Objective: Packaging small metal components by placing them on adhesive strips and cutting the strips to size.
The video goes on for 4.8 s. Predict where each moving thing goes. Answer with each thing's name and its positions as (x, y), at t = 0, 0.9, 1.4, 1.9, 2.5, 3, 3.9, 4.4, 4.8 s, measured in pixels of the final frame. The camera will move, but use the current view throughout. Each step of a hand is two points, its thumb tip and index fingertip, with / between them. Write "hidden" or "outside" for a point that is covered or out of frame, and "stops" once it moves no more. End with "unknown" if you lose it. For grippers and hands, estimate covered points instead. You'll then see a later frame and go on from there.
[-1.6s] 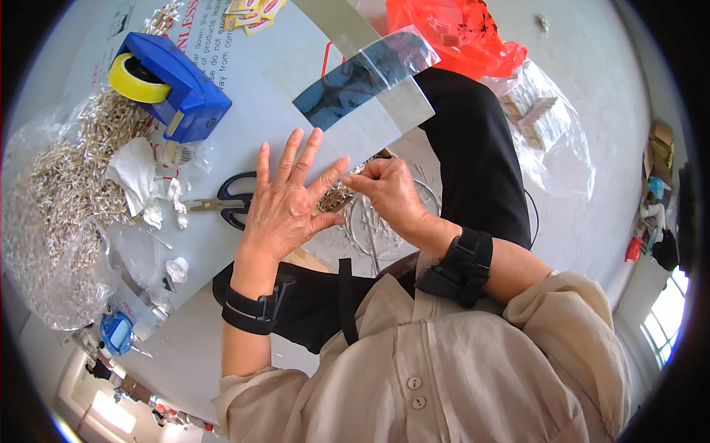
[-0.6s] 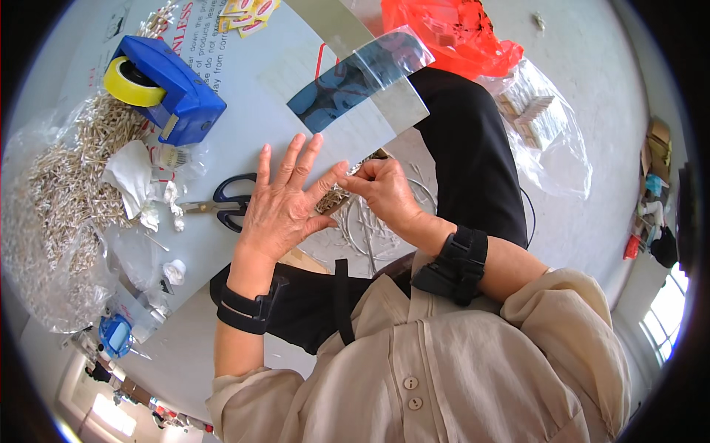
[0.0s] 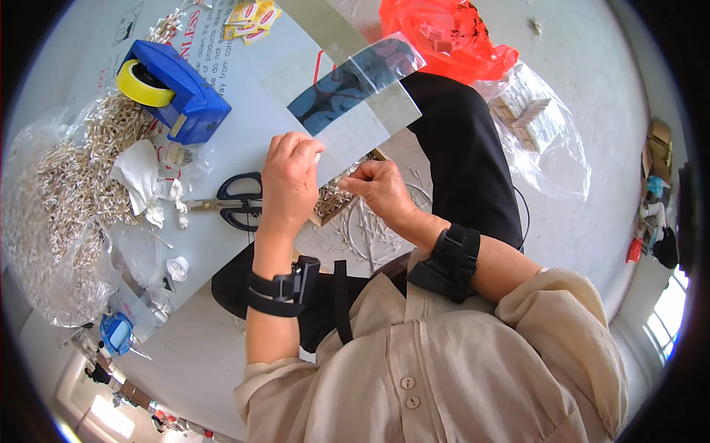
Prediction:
small white cotton swab: hidden hidden hidden hidden hidden hidden (247, 43) (273, 93) (274, 88)
left hand: (316, 160)/(323, 150) (326, 159)/(278, 122) (308, 133)/(267, 104) (334, 130)/(282, 100) (314, 107)/(266, 81) (342, 103)/(301, 60) (253, 46)/(242, 31) (269, 92)/(263, 93) (273, 87)/(262, 86)

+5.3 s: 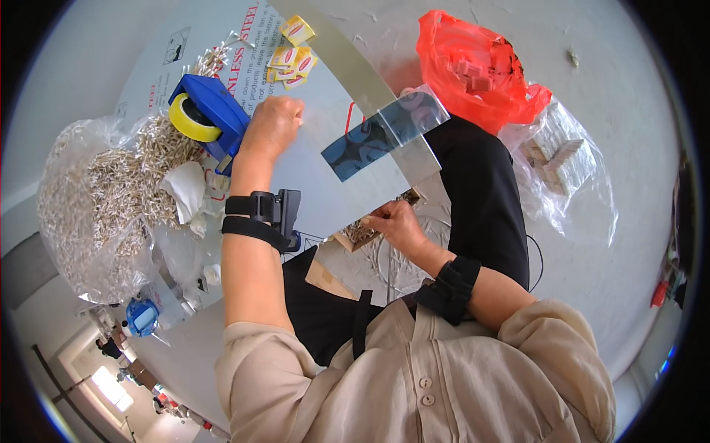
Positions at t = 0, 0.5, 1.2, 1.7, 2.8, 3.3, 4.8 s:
left hand: (301, 120)/(296, 117) (306, 128)/(303, 126) (303, 125)/(300, 124) (292, 117)/(290, 114) (339, 146)/(297, 124) (345, 138)/(305, 111) (299, 119)/(300, 119)

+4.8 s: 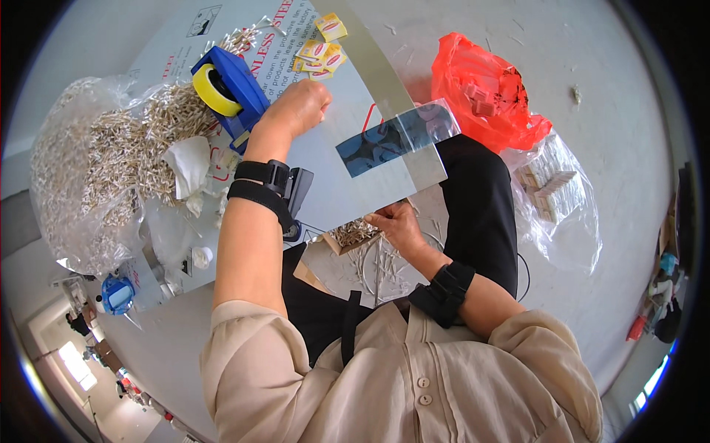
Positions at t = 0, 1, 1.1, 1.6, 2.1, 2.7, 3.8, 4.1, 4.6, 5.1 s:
left hand: (316, 112)/(316, 113) (314, 113)/(314, 114) (316, 116)/(315, 114) (314, 115)/(317, 115) (314, 115)/(317, 116) (313, 112)/(315, 114) (356, 150)/(324, 118) (355, 136)/(323, 104) (367, 134)/(349, 92) (338, 180)/(339, 161)
right hand: (364, 217)/(366, 216) (365, 217)/(365, 213) (365, 216)/(365, 212) (365, 216)/(365, 211) (365, 216)/(364, 211) (364, 216)/(363, 211) (362, 217)/(364, 218) (361, 216)/(363, 215) (370, 228)/(381, 232) (375, 227)/(373, 215)

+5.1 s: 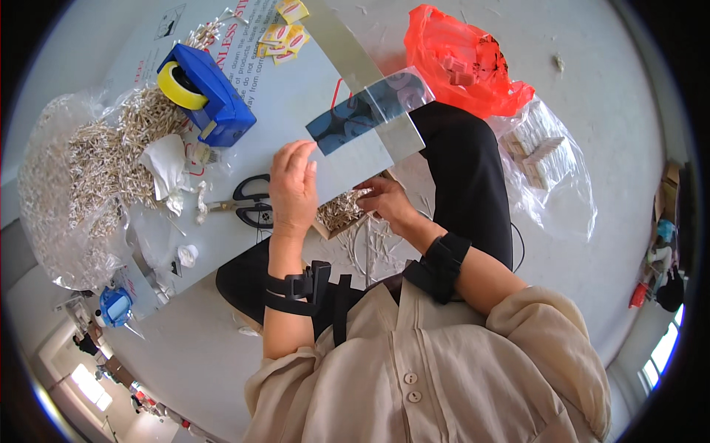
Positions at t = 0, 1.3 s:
left hand: (311, 160)/(311, 141) (336, 199)/(316, 160)
right hand: (358, 205)/(354, 194) (356, 176)/(354, 174)

